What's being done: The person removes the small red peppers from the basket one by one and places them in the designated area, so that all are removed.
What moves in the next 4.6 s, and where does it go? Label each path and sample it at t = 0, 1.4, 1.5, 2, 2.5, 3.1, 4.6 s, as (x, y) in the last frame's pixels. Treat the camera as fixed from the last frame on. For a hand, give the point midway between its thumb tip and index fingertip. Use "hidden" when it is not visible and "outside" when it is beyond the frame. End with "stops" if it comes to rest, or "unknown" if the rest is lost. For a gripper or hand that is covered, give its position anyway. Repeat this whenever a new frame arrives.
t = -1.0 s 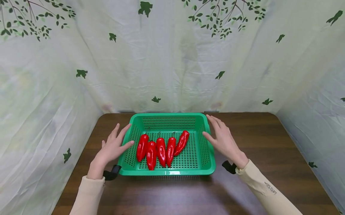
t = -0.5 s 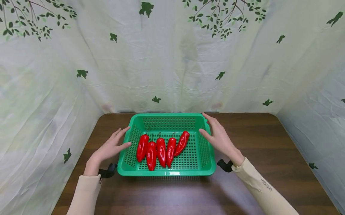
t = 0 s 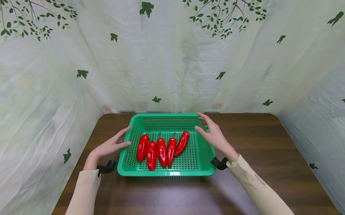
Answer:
right hand: (191, 120) (183, 124) (182, 124) (181, 127) (180, 130) (178, 133) (175, 138)

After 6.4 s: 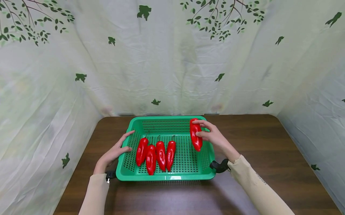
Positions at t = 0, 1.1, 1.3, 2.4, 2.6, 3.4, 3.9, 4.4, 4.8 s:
small red pepper: (196, 134) (215, 130) (217, 131) (222, 135) (222, 136) (220, 141) stops
right hand: (190, 127) (211, 124) (212, 124) (217, 128) (218, 129) (215, 135) stops

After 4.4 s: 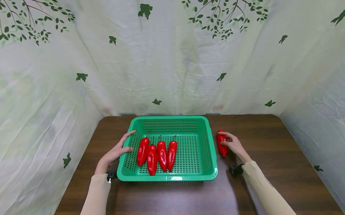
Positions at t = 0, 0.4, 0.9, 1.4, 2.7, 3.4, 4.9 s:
right hand: (216, 137) (216, 136) (218, 135) (218, 130) (205, 123) (191, 122) (172, 132)

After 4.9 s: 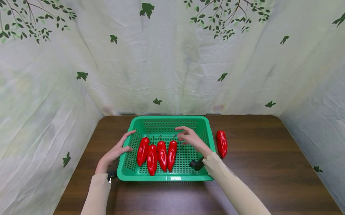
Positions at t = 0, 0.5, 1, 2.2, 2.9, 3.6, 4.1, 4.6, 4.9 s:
small red pepper: (172, 155) (172, 155) (172, 155) (172, 154) (172, 150) (174, 148) (177, 145) (183, 144) (187, 143)
right hand: (172, 132) (169, 136) (167, 141) (166, 141) (166, 138) (167, 135) (170, 133) (176, 131) (180, 129)

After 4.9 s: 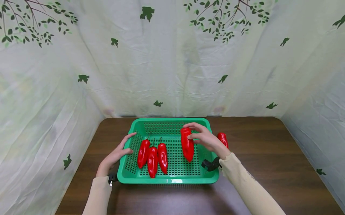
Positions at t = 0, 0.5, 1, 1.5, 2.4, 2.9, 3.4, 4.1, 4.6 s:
small red pepper: (188, 145) (193, 143) (199, 141) (205, 140) (216, 140) (222, 141) (229, 141) (234, 143) (236, 144)
right hand: (181, 131) (187, 130) (194, 128) (200, 127) (211, 127) (217, 127) (224, 128) (229, 130) (230, 131)

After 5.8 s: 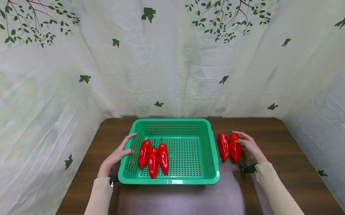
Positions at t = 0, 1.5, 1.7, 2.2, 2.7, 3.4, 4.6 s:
right hand: (230, 135) (232, 134) (232, 134) (231, 131) (225, 127) (218, 125) (196, 126)

